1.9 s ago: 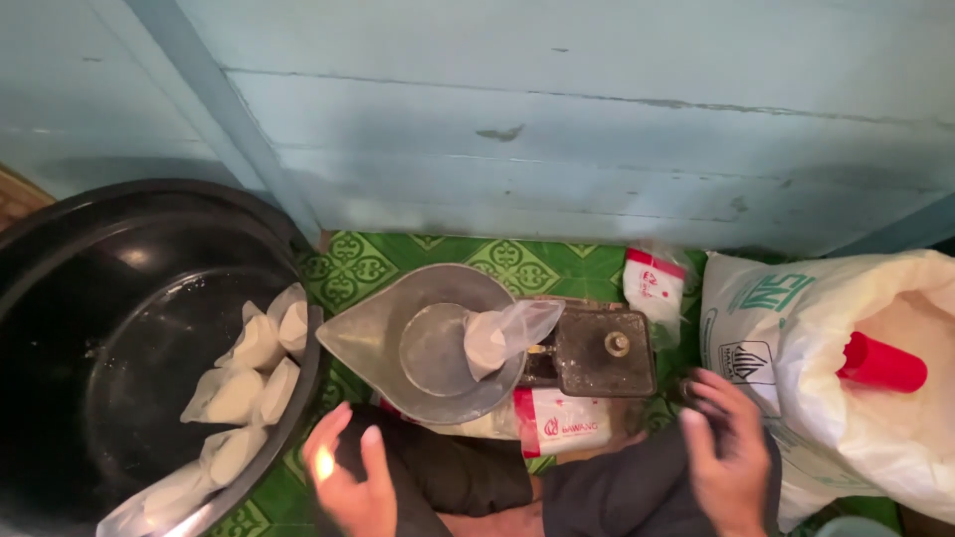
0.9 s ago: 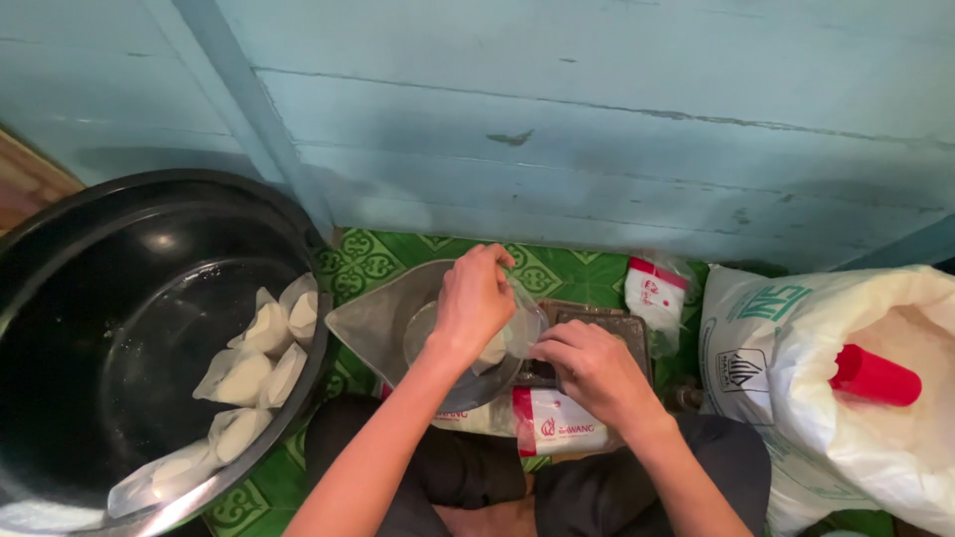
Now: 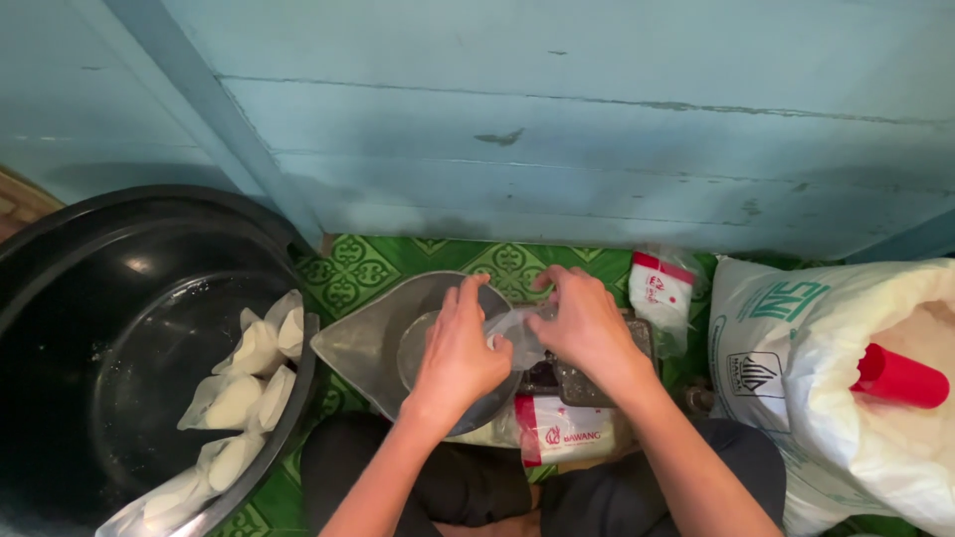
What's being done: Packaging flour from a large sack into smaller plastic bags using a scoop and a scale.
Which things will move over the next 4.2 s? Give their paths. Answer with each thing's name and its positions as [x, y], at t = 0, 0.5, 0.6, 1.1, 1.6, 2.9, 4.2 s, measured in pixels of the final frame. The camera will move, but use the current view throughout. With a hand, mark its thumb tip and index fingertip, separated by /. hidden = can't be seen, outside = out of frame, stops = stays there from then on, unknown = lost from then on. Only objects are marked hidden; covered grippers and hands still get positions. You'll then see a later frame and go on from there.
red plastic scoop cup: [900, 377] [900, 377] [900, 377] [900, 377] [900, 377] [857, 350] [889, 346]
small clear plastic bag of flour: [515, 337] [500, 340] [501, 339] [502, 338] [474, 330] stops
left hand: [496, 340]/[484, 279] [453, 357]/[452, 365] [457, 382]/[453, 376] [580, 518]/[568, 500] [637, 495]/[608, 446] [573, 501]/[545, 457] [586, 499]/[557, 456]
right hand: [534, 319]/[540, 292] [547, 316]/[555, 281] [534, 332]/[527, 287] [555, 298]/[565, 297] [721, 356]/[736, 317] [847, 358]/[891, 336] [881, 378]/[914, 326]

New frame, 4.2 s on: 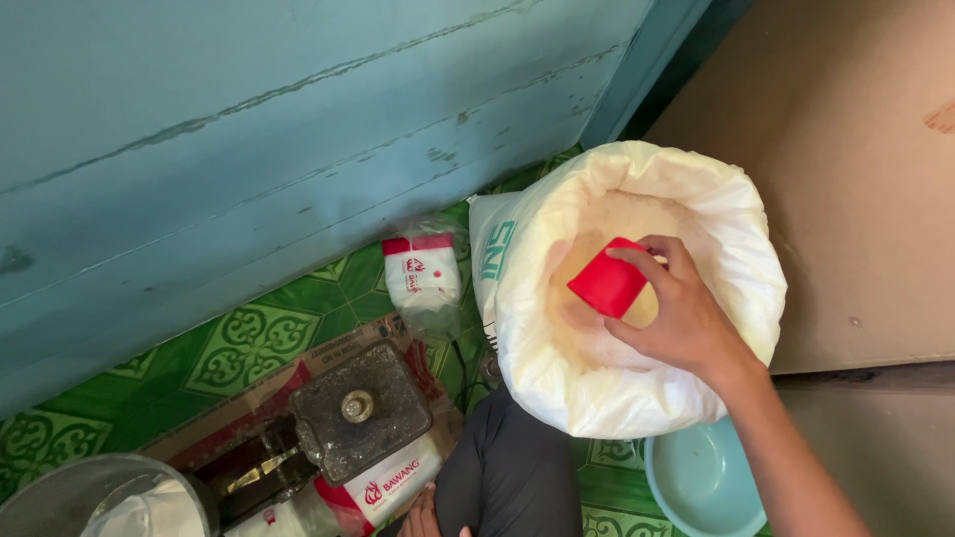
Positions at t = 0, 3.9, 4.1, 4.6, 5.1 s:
red plastic scoop cup: [613, 277] [631, 281] [632, 280] [625, 283] [578, 330]
right hand: [609, 324]/[614, 256] [644, 287]/[641, 242] [643, 285]/[638, 243] [637, 287]/[634, 247] [608, 335]/[588, 290]

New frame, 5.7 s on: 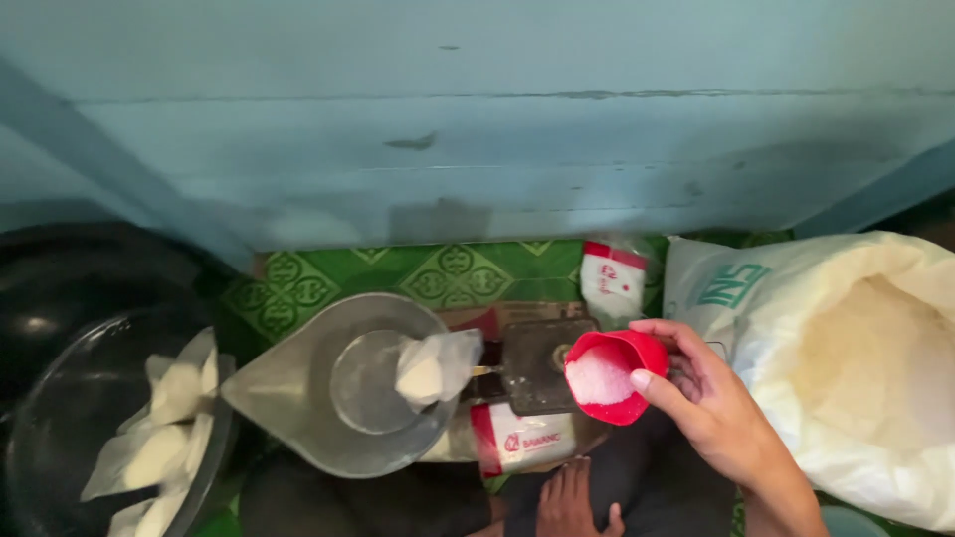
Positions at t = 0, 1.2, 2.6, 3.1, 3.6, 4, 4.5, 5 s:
red plastic scoop cup: [616, 373] [531, 340] [487, 339] [472, 340] [468, 342] [465, 343] stops
small clear plastic bag of flour: [434, 367] [443, 352] [429, 355] [426, 355] [424, 356] stops
left hand: [619, 506]/[585, 456] [447, 382]/[442, 371] [433, 395]/[436, 337] [438, 396]/[436, 334] [440, 394]/[434, 331] [439, 393]/[433, 330] stops
right hand: [639, 384]/[631, 332] [530, 354]/[555, 303] [458, 362]/[507, 296] [438, 362]/[492, 298] [437, 367]/[490, 299] [434, 368]/[488, 300] stops

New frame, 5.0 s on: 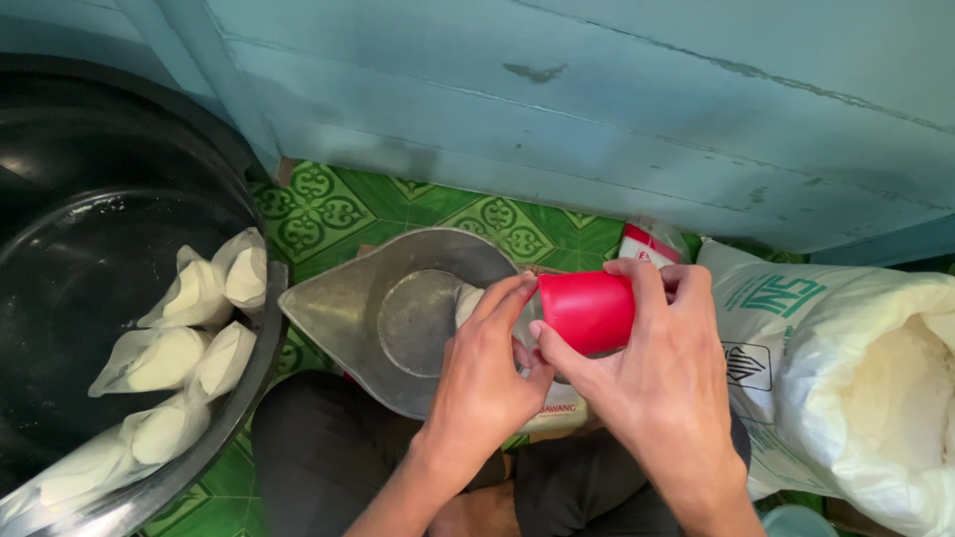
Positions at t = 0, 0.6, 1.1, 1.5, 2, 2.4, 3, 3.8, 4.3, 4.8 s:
red plastic scoop cup: [586, 310] [585, 311] [589, 311] [633, 300] [592, 311] [589, 310] [583, 308] [633, 294] [642, 296] [594, 306]
small clear plastic bag of flour: [501, 315] [502, 315] [504, 315] [521, 316] [508, 316] [507, 315] [504, 316] [521, 315] [525, 314] [508, 314]
right hand: [546, 335]/[623, 267] [546, 338]/[622, 266] [550, 334]/[623, 266] [623, 312]/[669, 268] [557, 337]/[624, 268] [551, 340]/[621, 268] [545, 344]/[614, 262] [629, 306]/[663, 258] [632, 312]/[674, 259] [553, 336]/[620, 264]

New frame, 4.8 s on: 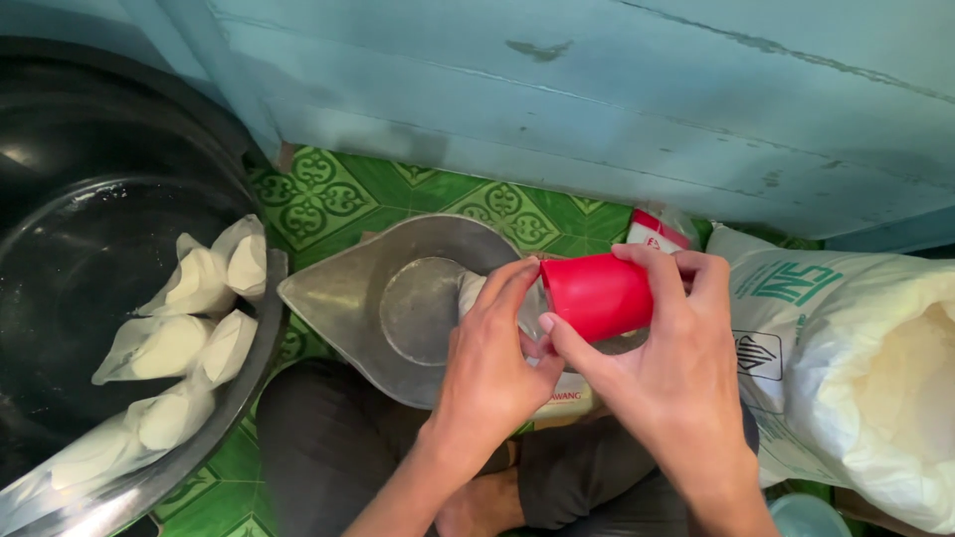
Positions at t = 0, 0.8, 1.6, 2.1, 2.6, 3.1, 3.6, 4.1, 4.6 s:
red plastic scoop cup: [597, 295] [582, 295] [575, 294] [572, 295] [599, 286] [652, 317] [683, 423] [647, 435] [650, 442]
small clear plastic bag of flour: [509, 304] [499, 303] [494, 302] [494, 303] [507, 303] [529, 306] stops
left hand: [549, 343]/[540, 271] [542, 344]/[540, 273] [535, 346]/[536, 268] [532, 346]/[543, 270] [540, 350]/[534, 274] [533, 349]/[532, 280] [524, 327]/[528, 272] [518, 301]/[526, 304] [505, 304]/[512, 307]
right hand: [555, 327]/[624, 252] [539, 331]/[610, 249] [532, 334]/[602, 245] [531, 334]/[600, 243] [554, 324]/[627, 233] [703, 321]/[671, 282] [721, 434]/[685, 401] [688, 444]/[652, 423] [691, 447]/[649, 422]

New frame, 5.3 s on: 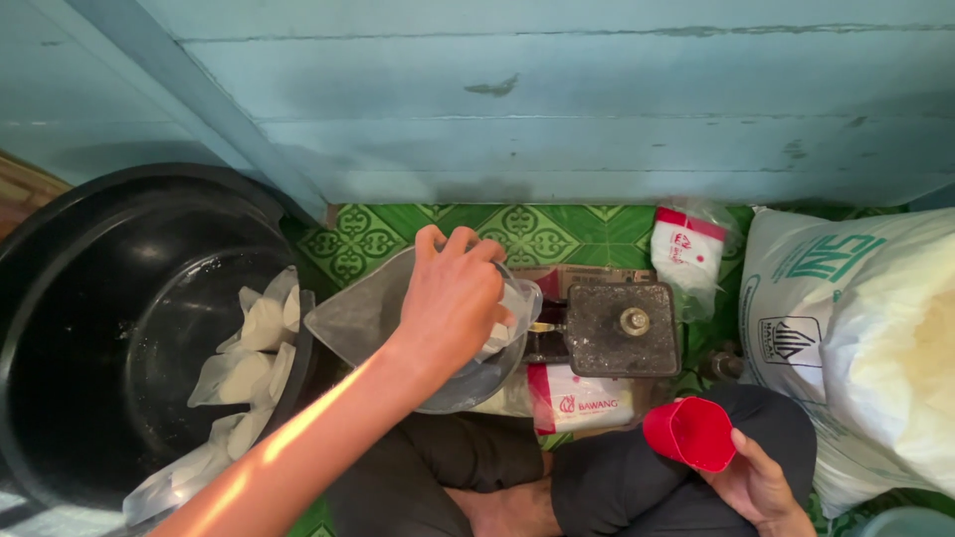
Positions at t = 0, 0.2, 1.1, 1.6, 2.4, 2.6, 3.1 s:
left hand: [500, 311]/[484, 311] [502, 306]/[513, 297] [535, 271]/[550, 257] [483, 308]/[496, 302] [514, 360]/[496, 350] [517, 359]/[506, 350] [551, 431]/[554, 427]

